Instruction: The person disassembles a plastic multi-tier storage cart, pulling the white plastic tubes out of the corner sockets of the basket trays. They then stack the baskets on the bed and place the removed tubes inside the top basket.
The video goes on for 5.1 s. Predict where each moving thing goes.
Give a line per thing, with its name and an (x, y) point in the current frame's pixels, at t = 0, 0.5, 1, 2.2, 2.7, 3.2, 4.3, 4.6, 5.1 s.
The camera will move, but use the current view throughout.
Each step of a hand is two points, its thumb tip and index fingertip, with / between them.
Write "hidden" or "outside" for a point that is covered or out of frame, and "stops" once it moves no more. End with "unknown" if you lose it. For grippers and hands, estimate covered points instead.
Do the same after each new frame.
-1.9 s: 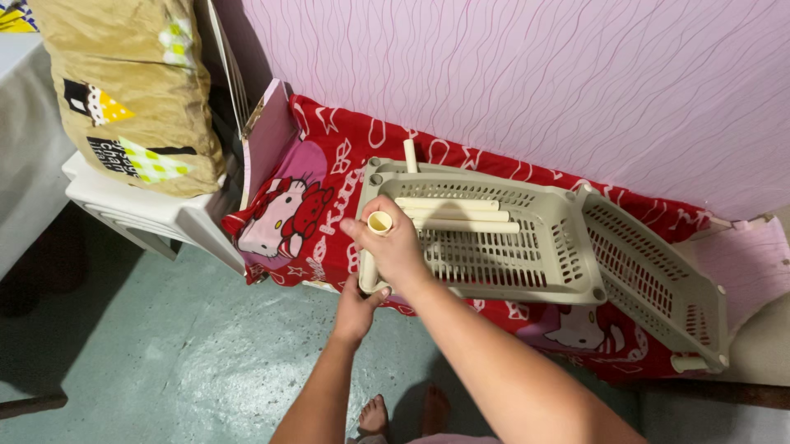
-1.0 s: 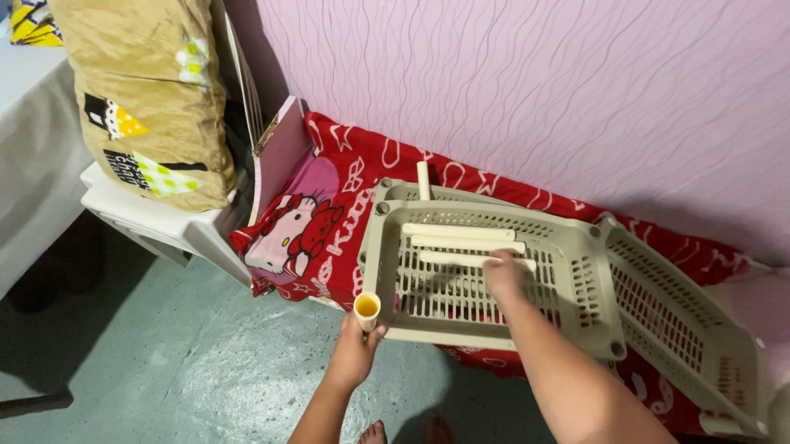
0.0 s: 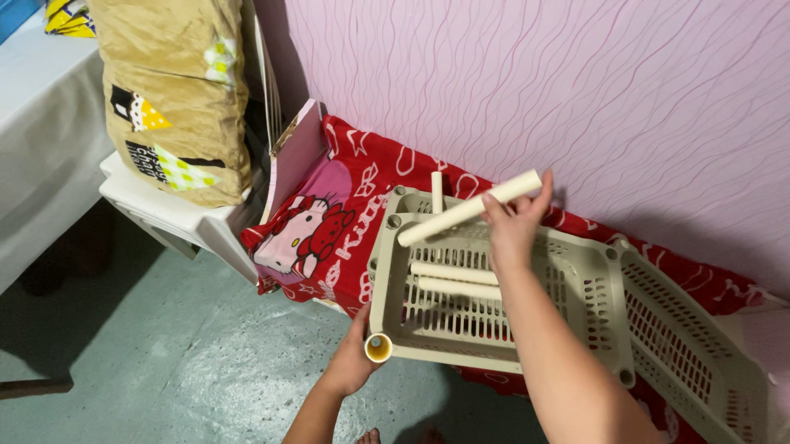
gray-green plastic basket tray: (494, 300) (496, 297) (495, 298) (500, 309) (492, 312) (489, 305) (492, 298) (478, 282) (460, 301)
cream plastic tube: (378, 348) (383, 366) (388, 353) (403, 345) (397, 324) (392, 315) (391, 318) (394, 320) (342, 333)
cream plastic tube: (470, 208) (417, 194) (384, 202) (408, 190) (422, 175) (415, 170) (396, 169) (373, 169) (352, 187)
cream plastic tube: (470, 289) (463, 345) (460, 347) (457, 301) (457, 278) (470, 278) (474, 304) (456, 269) (437, 263)
cream plastic tube: (464, 274) (454, 332) (453, 332) (452, 285) (450, 263) (462, 262) (506, 278) (486, 242) (481, 260)
left hand: (391, 352)/(372, 299) (385, 316)/(368, 300) (385, 326)/(379, 302) (389, 321)/(388, 296) (393, 303)/(389, 288) (380, 288)/(380, 281) (378, 293)/(385, 285) (366, 285)/(378, 289) (344, 310)/(351, 304)
right hand: (487, 198)/(549, 173) (418, 194)/(455, 148) (381, 202)/(388, 171) (400, 177)/(418, 164) (425, 236)/(432, 194) (365, 314)/(380, 317) (365, 321)/(384, 312) (373, 336)/(380, 313) (467, 288)/(466, 280)

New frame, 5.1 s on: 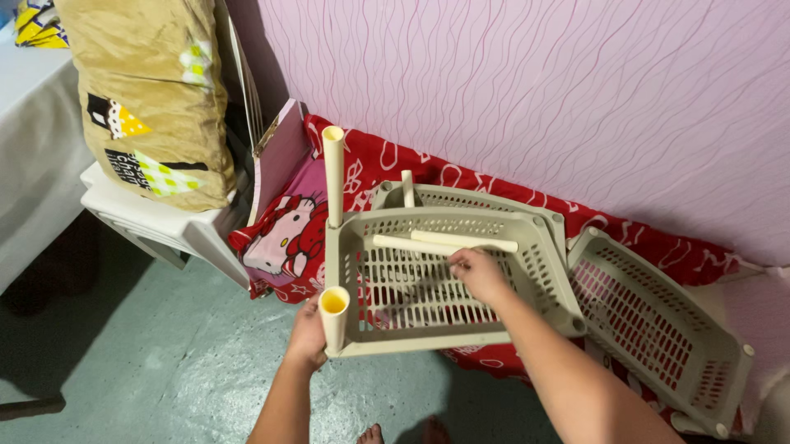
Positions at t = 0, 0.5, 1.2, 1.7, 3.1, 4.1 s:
gray-green plastic basket tray: (447, 281) (432, 291) (430, 274) (435, 277) (460, 279) (468, 271)
cream plastic tube: (333, 321) (289, 340) (288, 311) (291, 302) (319, 298) (325, 296)
cream plastic tube: (334, 178) (307, 194) (315, 180) (317, 180) (344, 177) (347, 174)
cream plastic tube: (422, 247) (412, 257) (422, 258) (444, 258) (637, 323) (631, 297)
cream plastic tube: (464, 241) (451, 249) (455, 237) (459, 238) (491, 246) (491, 252)
left hand: (334, 298)/(340, 292) (309, 301)/(322, 303) (241, 291)/(266, 266) (303, 280)/(288, 271) (318, 259)/(307, 270) (323, 255)/(314, 267)
right hand: (453, 269)/(452, 261) (446, 278)/(444, 259) (454, 281)/(454, 263) (472, 270)/(477, 255) (667, 326)/(649, 300) (646, 287)/(657, 275)

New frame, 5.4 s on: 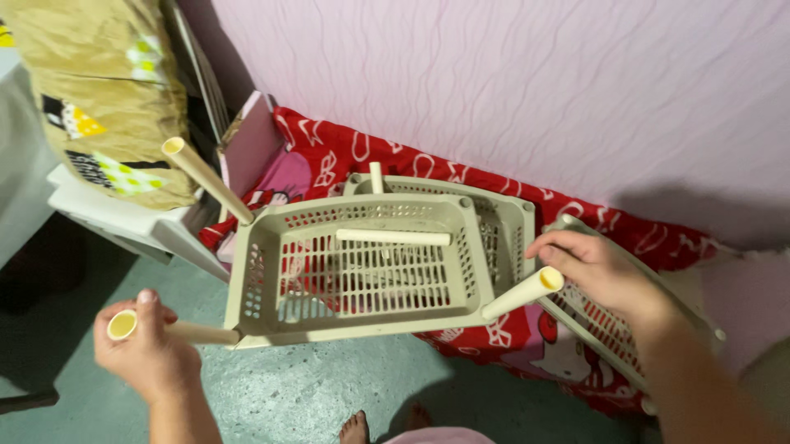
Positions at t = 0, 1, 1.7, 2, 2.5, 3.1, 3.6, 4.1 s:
gray-green plastic basket tray: (363, 271) (329, 288) (328, 284) (323, 276) (345, 285) (360, 291) (355, 301) (355, 298)
cream plastic tube: (179, 331) (164, 382) (160, 385) (147, 374) (173, 342) (198, 333) (197, 345) (197, 343)
cream plastic tube: (210, 181) (149, 229) (148, 224) (157, 210) (205, 189) (224, 195) (219, 205) (223, 205)
cream plastic tube: (522, 295) (486, 319) (486, 317) (480, 304) (515, 336) (523, 346) (518, 363) (516, 353)
cream plastic tube: (393, 237) (357, 254) (356, 314) (351, 314) (367, 335) (379, 334) (373, 352) (373, 349)
cream plastic tube: hidden (438, 210) (451, 215) (466, 213) (491, 209) (530, 236) (513, 240) (492, 214)
left hand: (153, 296)/(143, 311) (124, 360)/(126, 369) (127, 361)/(119, 368) (137, 366)/(112, 362) (160, 311)/(151, 322) (192, 295)/(186, 305) (191, 313)/(185, 322) (193, 312)/(186, 321)
right hand: (539, 254)/(529, 259) (464, 221)/(455, 206) (482, 239)/(475, 227) (498, 240)/(492, 227) (529, 233)/(526, 211) (567, 255)/(570, 234) (531, 244)/(519, 235) (512, 204)/(503, 195)

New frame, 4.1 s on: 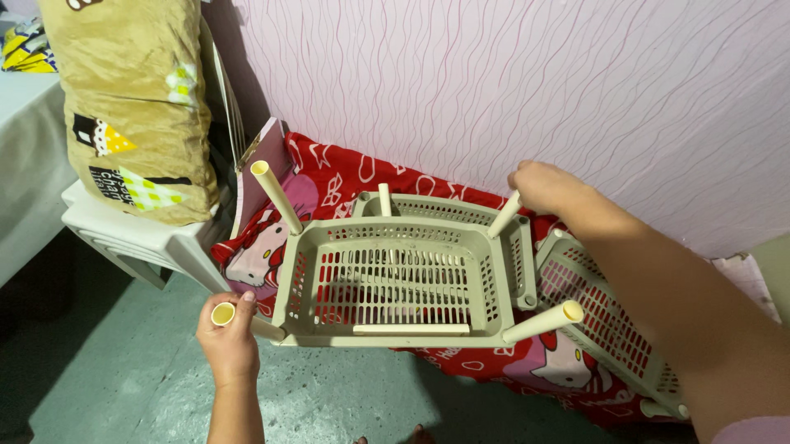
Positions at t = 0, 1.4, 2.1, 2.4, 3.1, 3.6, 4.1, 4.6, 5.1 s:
gray-green plastic basket tray: (393, 284) (397, 273) (393, 266) (392, 266) (383, 261) (396, 264) (398, 268) (396, 268) (388, 274)
cream plastic tube: (252, 324) (257, 306) (258, 299) (261, 300) (258, 304) (267, 310) (269, 321) (267, 315) (260, 313)
cream plastic tube: (279, 199) (291, 184) (286, 178) (288, 180) (279, 181) (289, 185) (289, 192) (289, 188) (281, 188)
cream plastic tube: (542, 323) (544, 310) (541, 306) (529, 308) (528, 301) (553, 301) (559, 301) (565, 300) (548, 308)
cream plastic tube: (411, 329) (413, 314) (408, 294) (405, 280) (413, 294) (408, 256) (445, 211) (425, 217) hidden
cream plastic tube: (509, 210) (513, 206) (513, 189) (519, 179) (496, 184) (512, 185) (518, 184) (512, 185) (510, 189)
left hand: (248, 295)/(242, 303) (254, 275)/(248, 285) (258, 269)/(253, 280) (271, 278)/(262, 284) (275, 287)/(266, 293) (278, 294)/(270, 298) (273, 307)/(266, 312) (276, 298)/(268, 303) (273, 296)/(264, 299)
right hand: (527, 199)/(517, 193) (517, 195)/(523, 189) (466, 182)/(470, 177) (403, 180)/(405, 175) (422, 301)/(416, 290) (418, 268)/(411, 255) (452, 210)/(446, 208) (440, 219)/(431, 207) (463, 241)/(464, 228)

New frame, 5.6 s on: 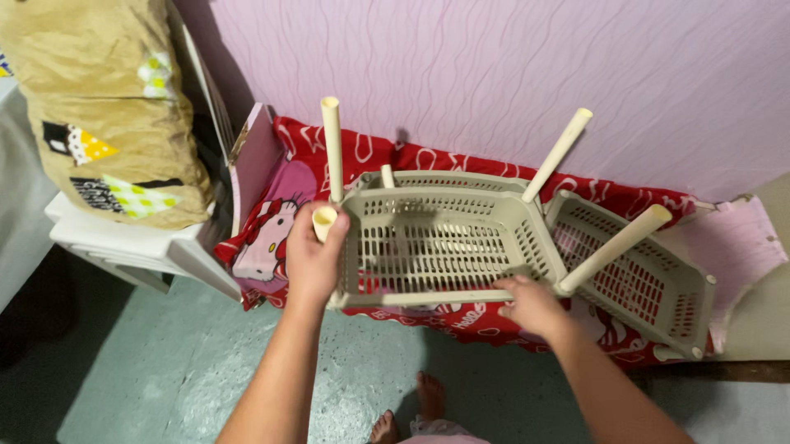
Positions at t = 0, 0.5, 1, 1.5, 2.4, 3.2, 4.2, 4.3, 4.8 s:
gray-green plastic basket tray: (442, 247) (450, 230) (464, 221) (471, 230) (493, 206) (484, 216) (490, 202) (488, 203) (485, 207)
gray-green basket tray with short feet: (630, 271) (630, 271) (630, 271) (630, 271) (630, 271) (630, 271) (647, 274) (644, 278) (651, 283)
cream plastic tube: (330, 257) (336, 199) (340, 178) (335, 180) (336, 131) (360, 129) (390, 110) (390, 112) (384, 110)
cream plastic tube: (333, 150) (364, 125) (375, 125) (380, 144) (404, 99) (414, 156) (439, 143) stops
cream plastic tube: (614, 249) (616, 232) (614, 195) (611, 172) (661, 140) (613, 140) (604, 127) stops
cream plastic tube: (557, 155) (572, 152) (561, 140) (555, 140) (594, 107) (566, 164) (564, 159) (562, 160) (569, 160)
left hand: (346, 220)/(337, 214) (361, 145)/(355, 140) (381, 172)/(360, 171) (386, 195)/(364, 187) (397, 163)/(387, 166) (389, 164)/(375, 155) (515, 241)/(519, 224) (510, 254)/(516, 238) (523, 293)/(528, 281)
right hand: (500, 308)/(495, 284) (507, 281)/(504, 266) (527, 258)/(524, 246) (541, 247)/(540, 233) (571, 222)/(565, 207) (566, 191)/(558, 181) (579, 267)/(585, 255) (571, 275)/(580, 261) (606, 284)/(605, 279)

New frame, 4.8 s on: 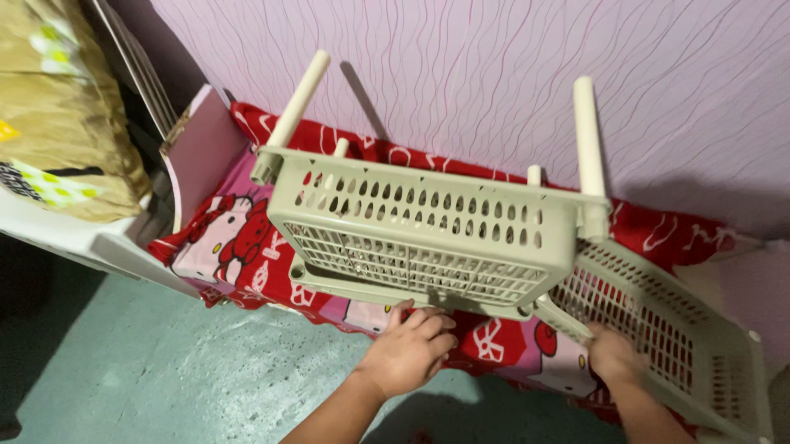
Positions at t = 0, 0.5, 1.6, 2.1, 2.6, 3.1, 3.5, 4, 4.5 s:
gray-green basket tray with short feet: (654, 339) (709, 374) outside outside outside outside outside outside outside
left hand: (442, 358)/(451, 342) (478, 363)/(489, 327) outside/(588, 443) outside outside outside/(319, 414) outside/(289, 397) outside/(279, 390) (265, 442)/(258, 396)
right hand: (587, 339)/(589, 331) (659, 382)/(661, 378) outside outside outside/(480, 351) (371, 431)/(360, 373) (317, 441)/(331, 398) (309, 416)/(306, 383) (312, 414)/(286, 374)

